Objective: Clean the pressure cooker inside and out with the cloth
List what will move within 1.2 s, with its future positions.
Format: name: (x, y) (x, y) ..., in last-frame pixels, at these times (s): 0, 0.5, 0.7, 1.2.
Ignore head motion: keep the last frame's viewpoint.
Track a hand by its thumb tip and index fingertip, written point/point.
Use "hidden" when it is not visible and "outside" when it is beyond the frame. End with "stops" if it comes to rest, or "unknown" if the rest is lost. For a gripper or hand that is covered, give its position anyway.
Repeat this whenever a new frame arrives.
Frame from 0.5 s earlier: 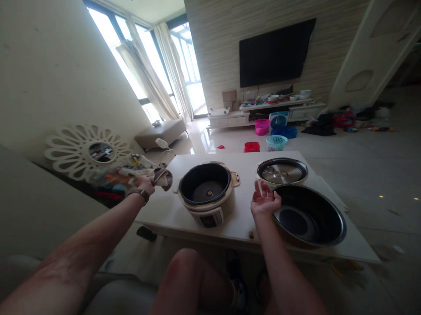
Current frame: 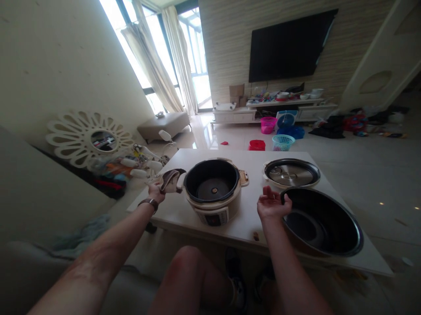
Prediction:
right hand: (284, 194)/(275, 193) (284, 193)/(273, 200) (280, 195)/(271, 206) (284, 211)/(277, 231)

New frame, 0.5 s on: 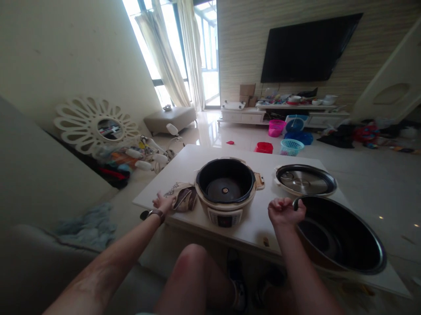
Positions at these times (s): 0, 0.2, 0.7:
left hand: (179, 196)/(173, 191) (184, 209)/(187, 199) (195, 233)/(202, 226)
right hand: (300, 201)/(289, 206) (296, 202)/(287, 213) (301, 219)/(293, 239)

